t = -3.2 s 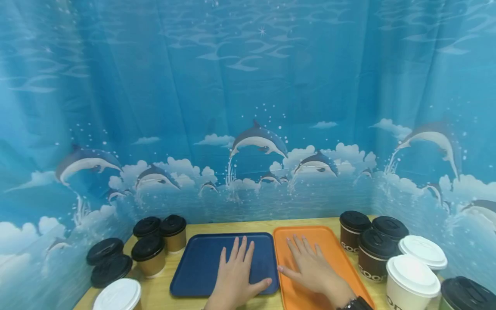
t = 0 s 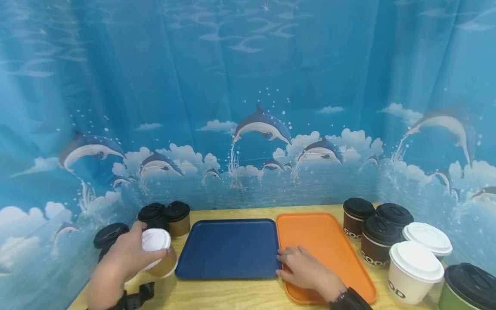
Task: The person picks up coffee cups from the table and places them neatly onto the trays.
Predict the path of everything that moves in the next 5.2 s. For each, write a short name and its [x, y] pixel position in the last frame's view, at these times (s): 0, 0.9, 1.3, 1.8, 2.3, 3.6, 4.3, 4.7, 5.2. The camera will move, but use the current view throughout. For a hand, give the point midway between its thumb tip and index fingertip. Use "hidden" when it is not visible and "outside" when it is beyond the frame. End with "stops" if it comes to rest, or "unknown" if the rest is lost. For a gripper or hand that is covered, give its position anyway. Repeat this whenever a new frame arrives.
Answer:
brown paper cup with white lid: [159, 252] [262, 220] [270, 217] [268, 219] [268, 219] [263, 214] stops
brown paper cup with black lid: [113, 256] [113, 256] [113, 256] [113, 256] [113, 256] [113, 256] [124, 260] stops
left hand: [160, 233] [261, 213] [268, 210] [266, 211] [267, 211] [189, 222] [120, 252] stops

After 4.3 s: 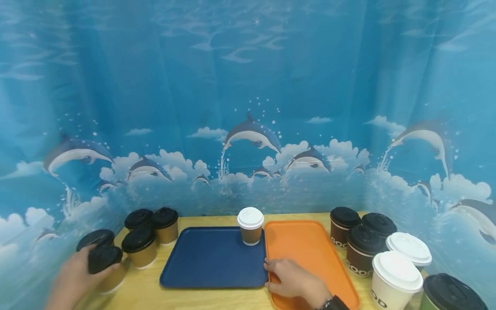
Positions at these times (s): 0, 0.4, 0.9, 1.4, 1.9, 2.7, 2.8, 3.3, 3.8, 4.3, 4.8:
brown paper cup with black lid: [109, 268] [106, 269] [108, 268] [104, 261] [144, 233] [245, 240] [248, 243] [251, 251] stops
left hand: [104, 259] [102, 263] [103, 262] [101, 254] [144, 218] [248, 232] [251, 235] [255, 241] [254, 242] [244, 231] [195, 216]

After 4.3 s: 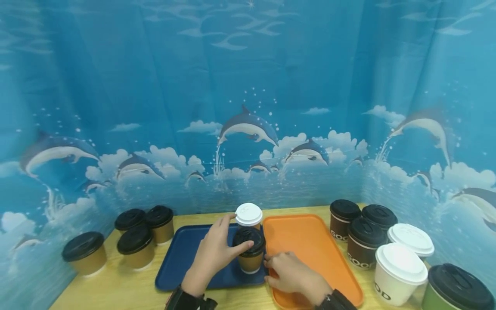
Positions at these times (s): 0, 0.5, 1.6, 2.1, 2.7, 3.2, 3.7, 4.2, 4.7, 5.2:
brown paper cup with black lid: [137, 247] [137, 247] [139, 246] [139, 246] [138, 234] [181, 223] [216, 221] stops
left hand: [243, 229] [190, 216] [136, 234] [136, 234] [137, 223] [180, 211] [215, 210] [219, 212] [221, 212] [249, 228]

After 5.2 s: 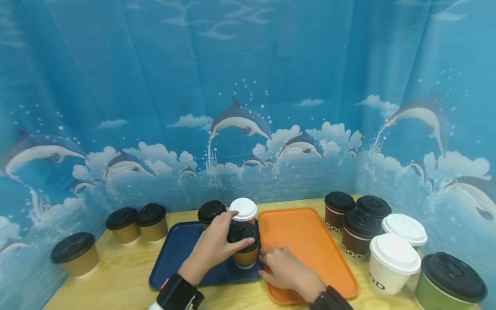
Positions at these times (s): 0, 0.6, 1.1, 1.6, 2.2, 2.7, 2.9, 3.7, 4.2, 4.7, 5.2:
brown paper cup with black lid: [153, 222] [153, 222] [153, 222] [153, 222] [153, 222] [156, 218] [155, 219] [157, 214] [186, 233] [207, 246] [211, 253]
left hand: [243, 224] [248, 236] [249, 239] [249, 240] [207, 203] [155, 208] [153, 210] [154, 206] [185, 224] [207, 239] [211, 246]

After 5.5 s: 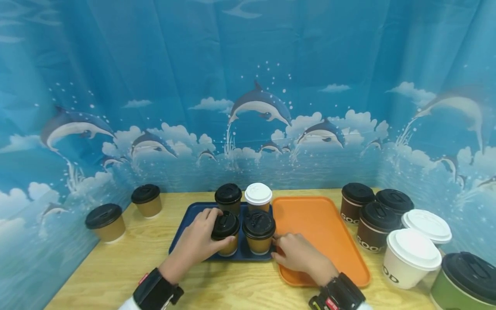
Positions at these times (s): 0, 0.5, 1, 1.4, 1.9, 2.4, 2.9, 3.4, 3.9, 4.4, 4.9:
brown paper cup with black lid: [107, 223] [107, 223] [107, 223] [107, 223] [107, 223] [107, 223] [108, 224] [110, 223] [112, 221] [125, 216] [161, 207]
left hand: [227, 227] [228, 227] [229, 227] [228, 226] [197, 217] [129, 211] [94, 213] [100, 213] [104, 214] [118, 208] [159, 200]

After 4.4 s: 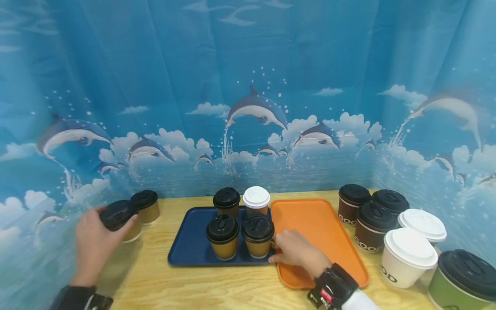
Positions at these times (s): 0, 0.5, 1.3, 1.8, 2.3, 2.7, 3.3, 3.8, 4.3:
brown paper cup with black lid: [123, 221] [160, 212] [192, 204] stops
left hand: [116, 214] [157, 205] [190, 196] [190, 196] [192, 198] [193, 197] [191, 198] [175, 189] [141, 196]

